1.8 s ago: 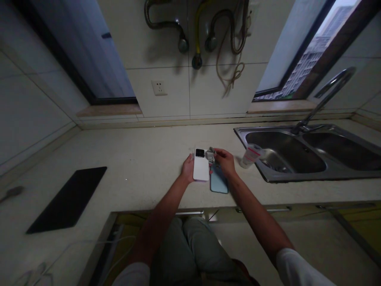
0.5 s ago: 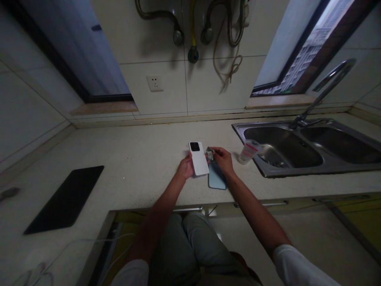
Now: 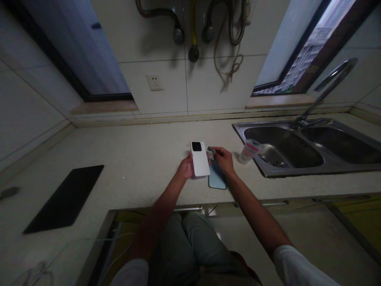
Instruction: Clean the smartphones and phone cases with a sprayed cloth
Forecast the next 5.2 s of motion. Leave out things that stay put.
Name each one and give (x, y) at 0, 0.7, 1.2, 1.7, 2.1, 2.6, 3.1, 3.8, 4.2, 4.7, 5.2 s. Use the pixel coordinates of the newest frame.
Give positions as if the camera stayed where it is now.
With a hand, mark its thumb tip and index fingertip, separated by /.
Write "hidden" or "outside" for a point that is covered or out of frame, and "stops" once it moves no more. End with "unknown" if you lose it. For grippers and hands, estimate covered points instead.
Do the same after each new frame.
small grey cleaning cloth: (211, 154) (210, 155) (195, 147) (199, 159) (198, 156) (201, 143) (193, 167) (208, 152) (206, 157) (189, 152) (200, 176)
left hand: (193, 150)/(204, 151) (194, 153)/(202, 151) (197, 152)/(202, 150) (193, 150)/(208, 154) (192, 150)/(206, 153) (194, 151)/(205, 152) (189, 151)/(200, 149) (194, 150)/(201, 151) (191, 150)/(196, 154) (185, 150)/(201, 150) (185, 149)/(199, 149)
right hand: (213, 153)/(211, 148) (214, 153)/(211, 149) (201, 156)/(192, 149) (205, 171)/(194, 160) (206, 167)/(196, 159) (205, 148)/(198, 143) (200, 177)/(189, 175) (211, 152)/(207, 148) (209, 156)/(207, 152) (198, 154)/(190, 151) (211, 180)/(201, 180)

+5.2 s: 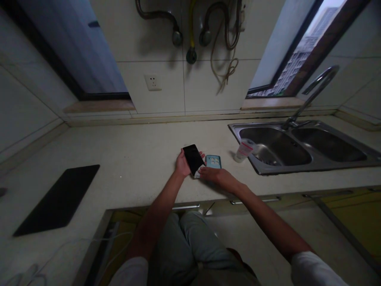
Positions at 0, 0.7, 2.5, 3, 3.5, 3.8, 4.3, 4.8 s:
white smartphone with black screen: (194, 160) (187, 160) (210, 170) (210, 169) (205, 165) (206, 168) (206, 164) (194, 166)
light blue phone case: (214, 168) (214, 168) (211, 172) (210, 171) (206, 167) (207, 168) (207, 166) (194, 168)
small grey cleaning cloth: (198, 173) hidden (181, 159) stops
right hand: (208, 178)/(198, 178) (214, 156)/(214, 149) (213, 167)/(211, 161) (207, 168)/(208, 167) (211, 175)/(210, 172) (210, 176)/(211, 174) (212, 172)/(211, 171) (209, 170)/(205, 173)

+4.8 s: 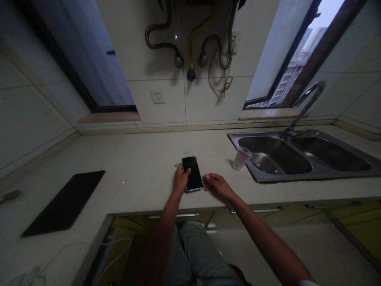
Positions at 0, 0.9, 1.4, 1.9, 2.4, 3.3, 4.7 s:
white smartphone with black screen: (192, 173) (175, 178) (178, 178) (179, 178) stops
light blue phone case: (192, 175) (175, 179) (178, 179) hidden hidden (180, 179) (182, 180)
small grey cleaning cloth: (178, 165) (196, 168) (206, 170) (208, 170) stops
left hand: (191, 168)/(188, 164) (173, 172)/(169, 167) (184, 176)/(170, 165) (186, 178)/(174, 166) (187, 178)/(177, 168) (162, 179)/(159, 189) (188, 176)/(177, 171)
right hand: (206, 177)/(203, 180) (203, 173)/(202, 174) (215, 173)/(213, 174) (218, 173)/(216, 174) (217, 174)/(215, 172) (226, 187)/(227, 195) (226, 187)/(229, 197)

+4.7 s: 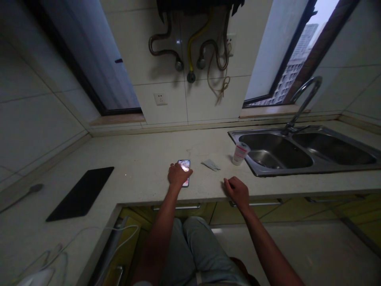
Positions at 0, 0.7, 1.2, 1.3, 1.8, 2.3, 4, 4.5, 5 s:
white smartphone with black screen: (183, 173) (183, 173) (192, 177) (191, 180) (194, 180) (197, 182) (201, 175) stops
light blue phone case: (183, 174) (183, 174) (194, 177) (193, 180) (195, 180) (197, 182) (202, 175) stops
left hand: (190, 170)/(179, 166) (188, 172)/(179, 169) (198, 174)/(190, 172) (196, 174)/(189, 173) (193, 171)/(190, 172) (195, 171)/(193, 171) (211, 180)/(195, 166) (211, 182)/(199, 169) (210, 186)/(201, 173)
right hand: (225, 180)/(228, 189) (225, 180)/(228, 188) (199, 192)/(194, 185) (201, 196)/(195, 188) (206, 200)/(199, 191) (208, 202)/(201, 196) (211, 191)/(206, 185) (209, 192)/(203, 185) (207, 190)/(202, 185)

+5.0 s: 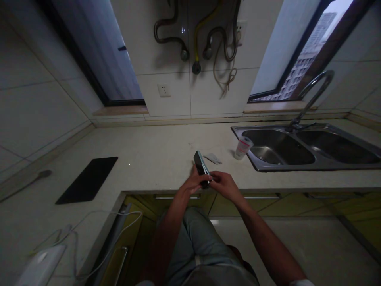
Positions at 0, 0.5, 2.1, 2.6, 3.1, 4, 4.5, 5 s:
white smartphone with black screen: (202, 168) (209, 167) (203, 172) (187, 158) (182, 166) (177, 167) stops
light blue phone case: (204, 168) (211, 167) (209, 160) (210, 166) (206, 169) (200, 171) stops
small grey cleaning cloth: (213, 158) (213, 158) (213, 158) (213, 158) (213, 158) (210, 159) (226, 167) (226, 167)
left hand: (211, 178)/(203, 165) (215, 183)/(211, 165) (200, 183)/(209, 168) (192, 162)/(187, 157) (188, 170)/(177, 161) (185, 168)/(174, 163) (189, 165)/(180, 157) (220, 167)/(216, 159)
right hand: (208, 181)/(204, 177) (215, 173)/(207, 167) (217, 166)/(211, 161) (222, 166)/(222, 164) (214, 177)/(212, 167) (216, 164)/(212, 163) (236, 161)/(233, 159) (238, 149)/(241, 149)

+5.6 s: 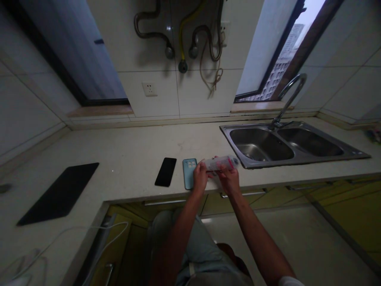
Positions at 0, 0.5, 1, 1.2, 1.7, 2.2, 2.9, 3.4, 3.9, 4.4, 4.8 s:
small grey cleaning cloth: (213, 176) (213, 176) (213, 176) (213, 176) (223, 168) (242, 169) (231, 174) (226, 174) (228, 174) (224, 174) (224, 174)
translucent cleaner bottle with pink label: (220, 164) (209, 168) (221, 163) (234, 158) (236, 162) (236, 163) (232, 162) (228, 165) (232, 163) (222, 171) (238, 169)
left hand: (204, 160)/(208, 161) (192, 165)/(199, 169) unknown
right hand: (222, 164)/(219, 160) (211, 169)/(209, 164) (234, 162)/(229, 157) (245, 156)/(242, 154) (244, 159)/(242, 157) (245, 160)/(242, 158) (226, 164)/(228, 156) (223, 169)/(228, 161) (228, 165)/(231, 158) (217, 176)/(217, 165) (233, 168)/(235, 164)

